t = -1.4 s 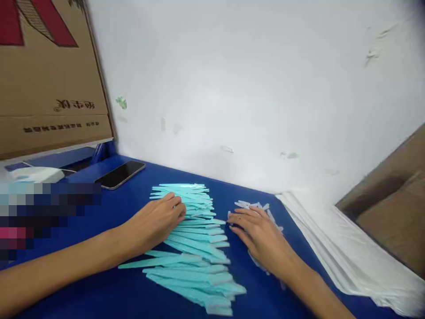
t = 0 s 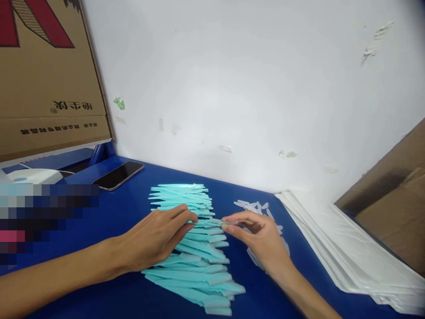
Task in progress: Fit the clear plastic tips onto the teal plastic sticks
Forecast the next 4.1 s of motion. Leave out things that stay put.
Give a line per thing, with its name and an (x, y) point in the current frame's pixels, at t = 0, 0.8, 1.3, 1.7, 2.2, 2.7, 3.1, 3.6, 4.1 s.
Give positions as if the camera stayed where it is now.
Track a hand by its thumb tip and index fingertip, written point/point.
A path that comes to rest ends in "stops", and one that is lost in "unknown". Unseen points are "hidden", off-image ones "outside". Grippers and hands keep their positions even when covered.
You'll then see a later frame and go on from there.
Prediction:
teal plastic stick: (201, 221) (202, 232) hidden hidden hidden hidden hidden hidden hidden
clear plastic tip: (223, 223) (214, 234) hidden hidden hidden hidden hidden hidden hidden
teal plastic stick: hidden hidden hidden hidden hidden hidden hidden (193, 212) (198, 219)
clear plastic tip: hidden hidden hidden hidden hidden (232, 212) (229, 221) (230, 218) (230, 223)
left hand: (189, 226)/(197, 225) (191, 235)/(201, 236) (185, 217)/(189, 220) (178, 214)/(181, 213) (178, 214)/(177, 214) (180, 212)/(178, 215) (179, 210)/(178, 214) (185, 214)/(185, 218) (185, 217)/(187, 222)
right hand: (224, 225)/(225, 222) (214, 238)/(212, 236) (230, 225)/(221, 219) (248, 216)/(239, 211) (254, 217)/(238, 214) (255, 225)/(230, 212) (234, 224)/(226, 216) (237, 221)/(228, 217) (233, 221)/(227, 220)

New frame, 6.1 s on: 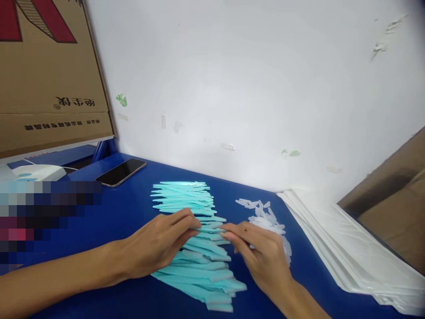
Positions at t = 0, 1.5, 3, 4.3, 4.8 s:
clear plastic tip: hidden (257, 227) (221, 220) hidden hidden
left hand: (193, 230)/(202, 231) (180, 210)/(179, 215) (188, 219)/(194, 224) (183, 213)/(182, 215) (179, 211)/(179, 213)
right hand: (228, 231)/(219, 229) (246, 228)/(246, 230) (234, 229)/(220, 222) (242, 231)/(242, 232) (240, 229)/(240, 236)

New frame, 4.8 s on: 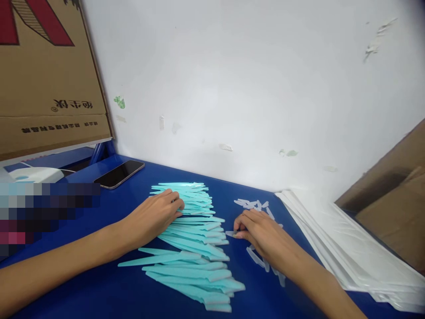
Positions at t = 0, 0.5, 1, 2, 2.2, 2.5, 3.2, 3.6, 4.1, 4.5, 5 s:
clear plastic tip: (231, 234) (232, 223) (232, 214) (213, 228) (212, 226) hidden hidden hidden hidden hidden hidden
left hand: (178, 211)/(178, 214) (176, 210)/(178, 215) (179, 209)/(180, 215) (183, 230)/(194, 238) (185, 229)/(195, 235) (184, 215)/(186, 220) (180, 209)/(186, 206) (180, 205)/(184, 200) (178, 205)/(180, 205) (181, 204)/(182, 206) (184, 206)/(183, 208)
right hand: (238, 228)/(238, 235) (241, 223)/(236, 226) (244, 224)/(228, 213) (219, 238)/(212, 231) (217, 238)/(210, 226) (226, 231)/(218, 209) (241, 217)/(236, 200) (248, 217)/(232, 211) (260, 223)/(234, 212) (246, 219)/(230, 217) (250, 223)/(226, 208)

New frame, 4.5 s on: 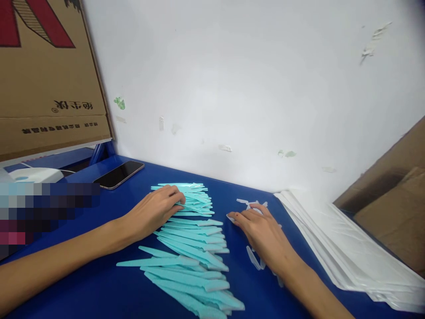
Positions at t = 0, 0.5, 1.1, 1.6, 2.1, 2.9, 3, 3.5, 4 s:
teal plastic stick: hidden (187, 210) (194, 212) (200, 220) (201, 223) (196, 232) (193, 233) hidden hidden
clear plastic tip: (230, 217) (229, 217) (226, 218) (217, 221) (215, 225) (213, 234) (212, 236) hidden hidden
left hand: (181, 205)/(182, 206) (183, 206)/(182, 208) (189, 213)/(194, 211) (188, 225)/(199, 222) (189, 225)/(201, 224) (189, 222)/(201, 218) (184, 211)/(192, 212) (181, 216)/(182, 218) (182, 217)/(179, 218)
right hand: (244, 219)/(229, 217) (249, 223)/(224, 208) (233, 223)/(228, 224) (230, 226)/(220, 221) (227, 231)/(218, 227) (219, 240)/(210, 239) (217, 244)/(208, 240) (251, 215)/(246, 212) (251, 218)/(249, 217)

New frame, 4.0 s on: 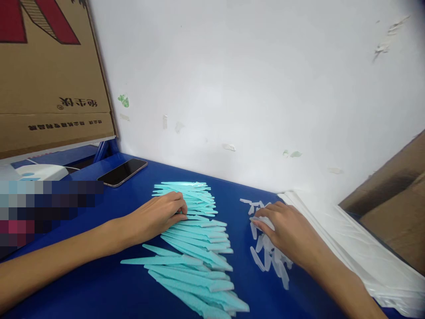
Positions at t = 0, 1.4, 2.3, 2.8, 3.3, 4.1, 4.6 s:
teal plastic stick: hidden (199, 210) (205, 225) hidden hidden hidden hidden
clear plastic tip: (254, 219) (233, 216) (215, 227) hidden hidden hidden hidden
clear plastic tip: hidden hidden hidden hidden hidden (252, 207) (245, 214)
left hand: (185, 216)/(182, 217) (188, 209)/(192, 213) (193, 230)/(202, 231) (194, 226)/(198, 228) (183, 207)/(186, 205) (184, 203)/(183, 206) (188, 201)/(185, 208)
right hand: (256, 218)/(254, 217) (248, 227)/(229, 205) (232, 238)/(212, 228) (236, 224)/(225, 213) (258, 209)/(251, 206) (255, 214)/(254, 215) (250, 216)/(246, 217)

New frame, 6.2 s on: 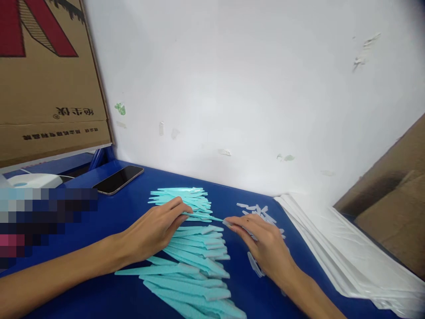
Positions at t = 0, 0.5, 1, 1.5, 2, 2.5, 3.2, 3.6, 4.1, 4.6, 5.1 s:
teal plastic stick: (199, 215) (199, 217) (199, 230) (198, 243) (196, 247) (196, 247) hidden hidden hidden hidden hidden
clear plastic tip: (228, 223) (224, 223) (213, 232) hidden hidden hidden hidden hidden hidden hidden hidden
teal plastic stick: hidden hidden hidden hidden hidden hidden hidden (184, 214) (198, 219) (199, 230) hidden
clear plastic tip: hidden hidden hidden hidden (245, 229) (243, 229) (237, 224) (233, 225) (227, 225) (215, 235) hidden
left hand: (185, 215)/(192, 216) (185, 217)/(192, 218) (189, 232)/(200, 230) (190, 236)/(192, 240) (182, 215)/(186, 219) (182, 220)/(182, 223) (179, 213)/(176, 216) (176, 213)/(174, 219) (184, 215)/(183, 223) (187, 232)/(197, 235) (185, 222)/(187, 227)
right hand: (235, 227)/(226, 221) (238, 228)/(224, 223) (235, 239)/(218, 234) (238, 223)/(228, 219) (247, 231)/(246, 230) (244, 227)/(244, 229) (239, 226)/(238, 228) (237, 224)/(232, 223) (233, 227)/(228, 227) (223, 240)/(219, 240) (234, 226)/(226, 218)

